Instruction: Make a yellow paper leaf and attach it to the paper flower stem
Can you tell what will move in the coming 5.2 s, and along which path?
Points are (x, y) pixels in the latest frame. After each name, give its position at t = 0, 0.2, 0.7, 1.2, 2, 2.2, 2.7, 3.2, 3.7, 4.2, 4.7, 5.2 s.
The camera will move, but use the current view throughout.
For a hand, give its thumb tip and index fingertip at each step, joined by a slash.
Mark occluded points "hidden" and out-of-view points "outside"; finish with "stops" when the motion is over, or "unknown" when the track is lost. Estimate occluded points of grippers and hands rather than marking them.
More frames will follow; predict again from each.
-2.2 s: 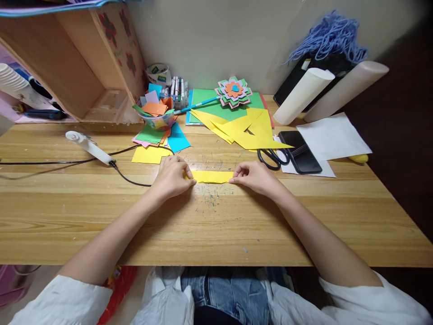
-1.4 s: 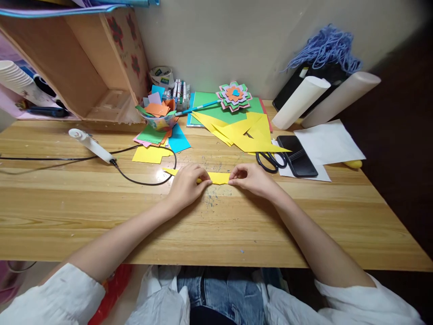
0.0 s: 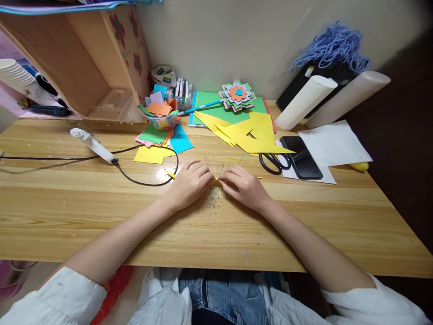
folded yellow paper strip: (216, 178) (216, 184) (215, 190) stops
left hand: (212, 180)/(212, 181) (214, 178)/(212, 180) (209, 184)/(212, 186) (208, 182)/(208, 185) (207, 198)/(208, 192) (205, 200)/(208, 185) (203, 200)/(207, 185) (210, 195)/(203, 187) (212, 198)/(203, 193) (212, 196)/(204, 196) (209, 191)/(204, 194) (211, 182)/(208, 182)
right hand: (223, 182)/(217, 182) (226, 182)/(219, 180) (224, 184)/(219, 186) (223, 183)/(219, 186) (229, 185)/(231, 191) (231, 185)/(233, 191) (239, 184)/(241, 191) (252, 179)/(253, 188) (244, 182)/(244, 190) (251, 192)/(240, 179) (251, 192)/(242, 184) (224, 184)/(224, 184)

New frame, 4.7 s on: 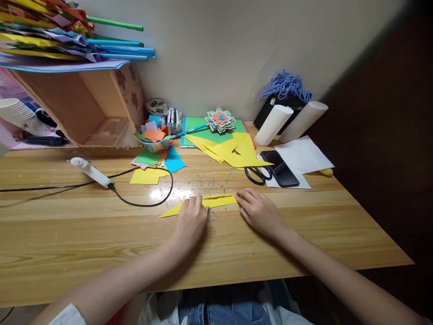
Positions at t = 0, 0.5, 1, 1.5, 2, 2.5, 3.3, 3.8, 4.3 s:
left hand: (203, 207)/(199, 210) (205, 198)/(202, 198) (208, 199)/(208, 201) (208, 203)/(209, 204) (205, 201)/(204, 204) (204, 201)/(193, 206) (196, 204)/(182, 208) (193, 205)/(180, 207) (191, 205)/(179, 208)
right hand: (242, 204)/(233, 197) (217, 198)/(217, 198) (219, 203)/(215, 198) (219, 201)/(216, 203) (215, 200)/(217, 200) (219, 198)/(223, 199) (230, 195)/(235, 197) (234, 194)/(238, 197) (235, 194)/(239, 196)

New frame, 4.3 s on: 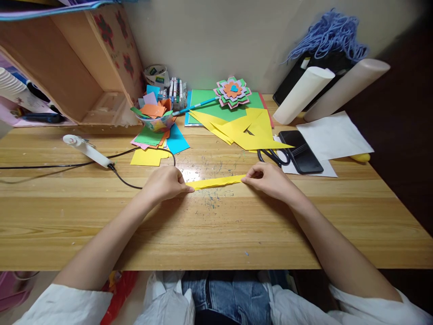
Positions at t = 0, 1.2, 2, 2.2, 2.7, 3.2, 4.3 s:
left hand: (194, 189)/(181, 192) (189, 191)/(184, 187) (211, 189)/(210, 187) (213, 188)/(209, 187) (212, 184)/(207, 186) (213, 185)/(210, 186) (210, 183)/(209, 186)
right hand: (243, 179)/(248, 181) (221, 192)/(216, 191) (217, 187)/(216, 189) (217, 186)/(215, 188) (218, 186)/(216, 186) (219, 186)/(217, 186) (221, 184)/(217, 184)

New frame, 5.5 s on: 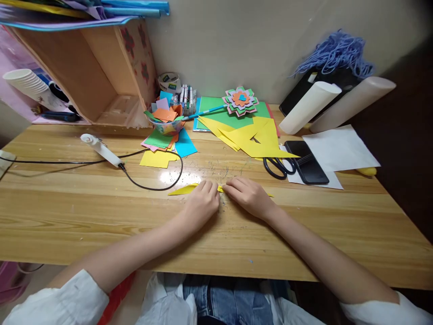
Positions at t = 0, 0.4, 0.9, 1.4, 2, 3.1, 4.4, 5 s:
left hand: (212, 194)/(212, 196) (216, 205)/(217, 189) (213, 206)/(216, 188) (212, 206)/(216, 188) (211, 204)/(216, 187) (212, 190)/(208, 193) (219, 187)/(218, 189) (222, 190)/(222, 191)
right hand: (229, 190)/(226, 191) (230, 191)/(225, 192) (230, 192)/(224, 191) (230, 192)/(224, 191) (238, 193)/(235, 196) unknown

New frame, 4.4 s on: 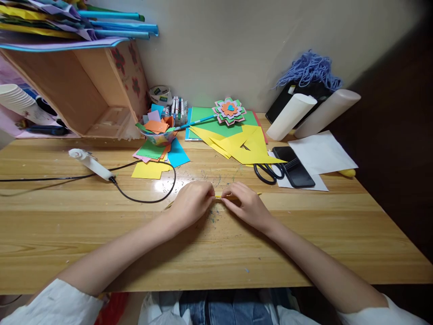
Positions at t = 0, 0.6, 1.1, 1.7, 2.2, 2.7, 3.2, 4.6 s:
left hand: (212, 196)/(211, 199) (216, 199)/(216, 200) (215, 195)/(209, 196) (210, 195)/(202, 196) (201, 195)/(195, 197) (191, 193)/(187, 199) unknown
right hand: (225, 199)/(224, 200) (225, 198)/(222, 202) (227, 196)/(227, 198) (231, 197)/(236, 198) (230, 196)/(235, 198) (233, 197)/(239, 198) (239, 197)/(245, 199) (245, 197)/(246, 197)

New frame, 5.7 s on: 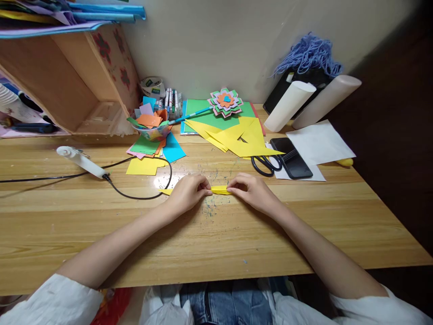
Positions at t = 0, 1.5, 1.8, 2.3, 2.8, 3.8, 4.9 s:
right hand: (230, 189)/(229, 191) (223, 191)/(225, 193) (224, 188)/(223, 191) (223, 190)/(223, 193) (220, 192)/(218, 192) stops

